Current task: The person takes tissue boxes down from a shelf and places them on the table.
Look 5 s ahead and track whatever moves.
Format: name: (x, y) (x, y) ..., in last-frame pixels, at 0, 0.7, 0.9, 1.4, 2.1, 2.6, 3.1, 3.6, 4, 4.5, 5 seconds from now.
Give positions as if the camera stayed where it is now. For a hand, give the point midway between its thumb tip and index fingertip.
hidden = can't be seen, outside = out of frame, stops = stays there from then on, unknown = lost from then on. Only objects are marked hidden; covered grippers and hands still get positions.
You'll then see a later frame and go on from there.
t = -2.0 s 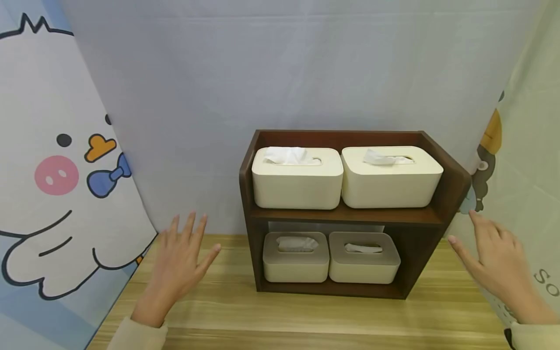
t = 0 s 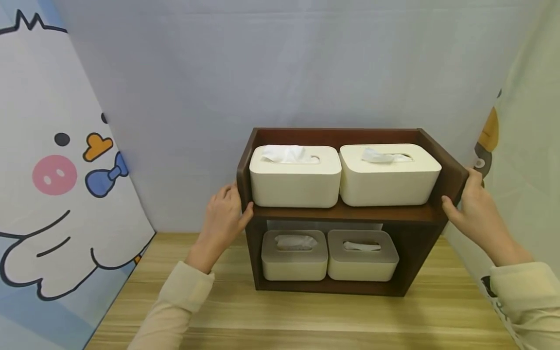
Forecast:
dark brown wooden shelf: (342, 210) (342, 209) (337, 209) (321, 209) (316, 209) stops
cream tissue box: (296, 175) (296, 175) (296, 175) (296, 175) (296, 175) (296, 175) (296, 175) (296, 175) (296, 175) (281, 175) (279, 176)
left hand: (244, 192) (243, 191) (239, 190) (223, 191) (219, 192) (219, 182) (236, 158) (257, 150) (272, 157) (273, 160) (274, 164)
right hand: (444, 183) (442, 183) (437, 182) (417, 179) (410, 177) (407, 160) (400, 149) stops

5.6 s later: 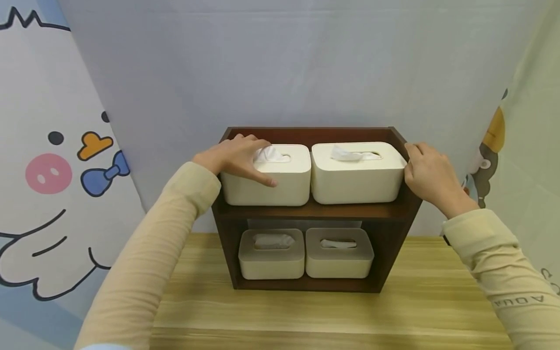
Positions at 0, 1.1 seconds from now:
cream tissue box: (266, 174) (261, 135)
left hand: (271, 164) (267, 127)

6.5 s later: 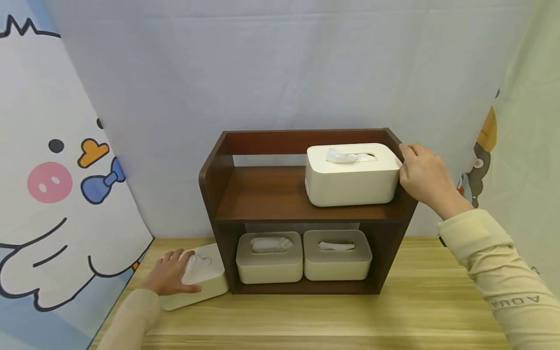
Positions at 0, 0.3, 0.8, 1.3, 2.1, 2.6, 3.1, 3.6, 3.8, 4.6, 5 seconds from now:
cream tissue box: (189, 275) (187, 276) (187, 270) (188, 266) stops
left hand: (200, 264) (199, 265) (189, 264) (184, 260) (172, 235) (173, 194) (181, 161) (209, 139) (222, 137) (292, 147) (323, 150)

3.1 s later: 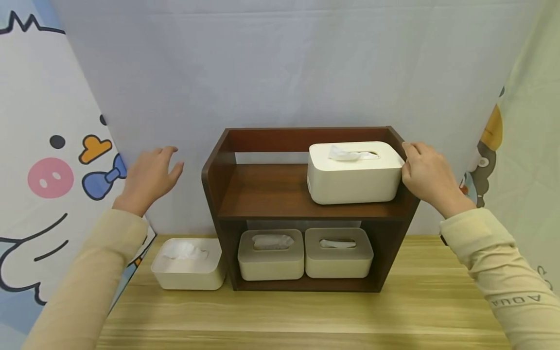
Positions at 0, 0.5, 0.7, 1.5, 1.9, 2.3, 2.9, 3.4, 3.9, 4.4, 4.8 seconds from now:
left hand: (182, 159) (210, 136) (223, 134) (294, 144) (326, 148) (343, 159) (345, 164) (341, 167) stops

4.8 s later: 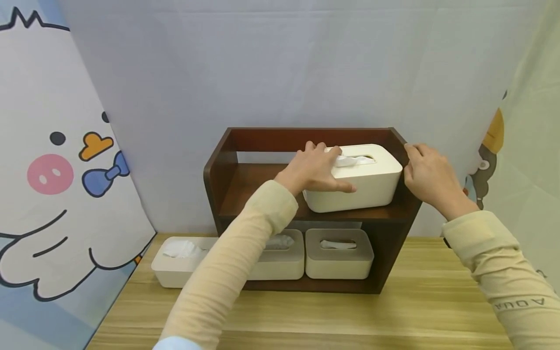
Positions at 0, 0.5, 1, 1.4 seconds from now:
cream tissue box: (351, 177) (345, 175) (333, 165) (314, 154)
left hand: (340, 171) (336, 170) (324, 160) (306, 148)

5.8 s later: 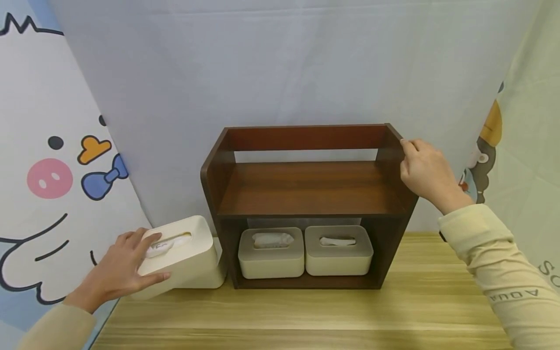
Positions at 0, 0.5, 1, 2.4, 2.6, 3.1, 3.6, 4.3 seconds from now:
cream tissue box: (173, 256) (179, 277) (181, 294) (178, 308) (177, 307) stops
left hand: (169, 250) (176, 271) (179, 285) (178, 299) (176, 298) (172, 297) (200, 285) (252, 281)

